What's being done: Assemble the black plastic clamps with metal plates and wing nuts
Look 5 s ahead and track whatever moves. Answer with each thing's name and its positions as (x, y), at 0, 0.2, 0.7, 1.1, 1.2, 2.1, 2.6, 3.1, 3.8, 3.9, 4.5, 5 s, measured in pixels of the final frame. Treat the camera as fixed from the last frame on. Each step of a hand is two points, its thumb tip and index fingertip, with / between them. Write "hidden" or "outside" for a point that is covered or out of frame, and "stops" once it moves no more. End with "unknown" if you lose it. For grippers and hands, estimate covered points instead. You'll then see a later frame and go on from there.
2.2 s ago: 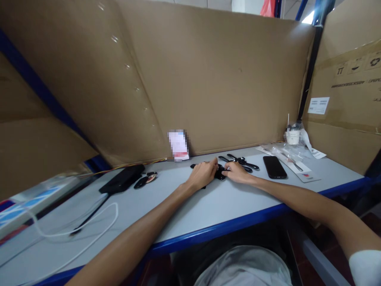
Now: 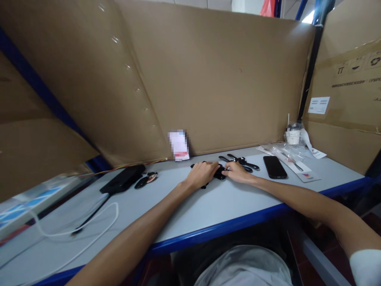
left hand: (219, 167)/(215, 170) (216, 165)/(215, 167) (218, 166)/(215, 171) (218, 170)/(217, 168) (218, 170)/(217, 168) (217, 170)/(219, 167) (218, 166)/(215, 171) (218, 169)/(216, 170) (220, 170)/(219, 167) (219, 170)/(219, 167) (227, 173)/(228, 163) (225, 174)/(230, 167)
right hand: (223, 173)/(224, 174) (223, 172)/(224, 173) (223, 173)/(223, 174) (223, 172)/(224, 174) (223, 172)/(224, 173) (223, 173)/(224, 174) (223, 173)/(224, 174) (223, 173)/(224, 173) (225, 172)/(225, 169) (225, 172)/(226, 170) (228, 171)/(227, 169) (244, 162)/(241, 160)

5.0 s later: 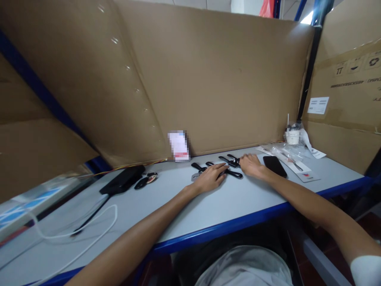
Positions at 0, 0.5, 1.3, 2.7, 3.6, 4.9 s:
black watch-like strap piece: (225, 170) (222, 171) (214, 178) stops
black watch-like strap piece: (233, 163) (233, 162) (226, 166) (222, 169) (219, 162) (218, 163)
left hand: (225, 174)/(230, 168) (222, 172)/(227, 173) (221, 167)/(223, 159) (217, 165)/(217, 169) (218, 162)/(217, 165) (217, 161)/(215, 170)
right hand: (244, 162)/(242, 160) (239, 166)/(236, 163) (230, 170)/(232, 169) (223, 173)/(228, 179) (224, 161)/(225, 171) (222, 165)/(223, 174)

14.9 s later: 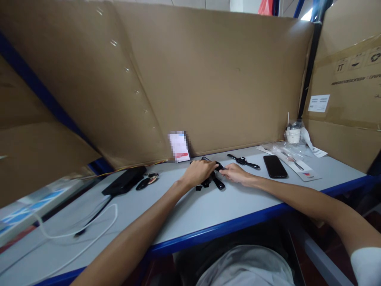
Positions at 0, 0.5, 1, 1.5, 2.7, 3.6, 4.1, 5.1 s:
left hand: (217, 166)/(212, 170) (213, 169)/(219, 165) (213, 168)/(217, 168) (216, 164)/(216, 168) (216, 167)/(217, 167) (213, 169)/(216, 168) (213, 167)/(216, 166) (217, 167)/(219, 168)
right hand: (220, 171)/(224, 176) (220, 170)/(224, 175) (220, 170)/(225, 175) (219, 171)/(224, 175) (219, 172)/(225, 175) (226, 174)/(229, 174) (232, 165)/(234, 157) (245, 167)/(244, 167)

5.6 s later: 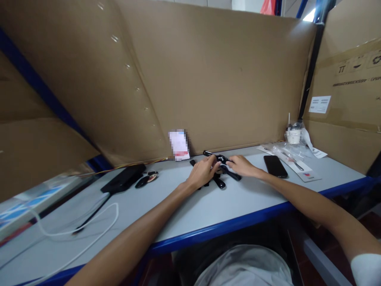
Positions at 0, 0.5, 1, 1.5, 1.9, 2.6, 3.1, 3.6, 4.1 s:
left hand: (219, 162)/(216, 165) (219, 164)/(214, 165) (217, 164)/(213, 168) (215, 164)/(215, 164) (217, 166)/(216, 166) (214, 163)/(213, 164) (217, 167)/(216, 167) stops
right hand: (227, 163)/(229, 168) (223, 166)/(223, 169) (222, 169)/(223, 173) stops

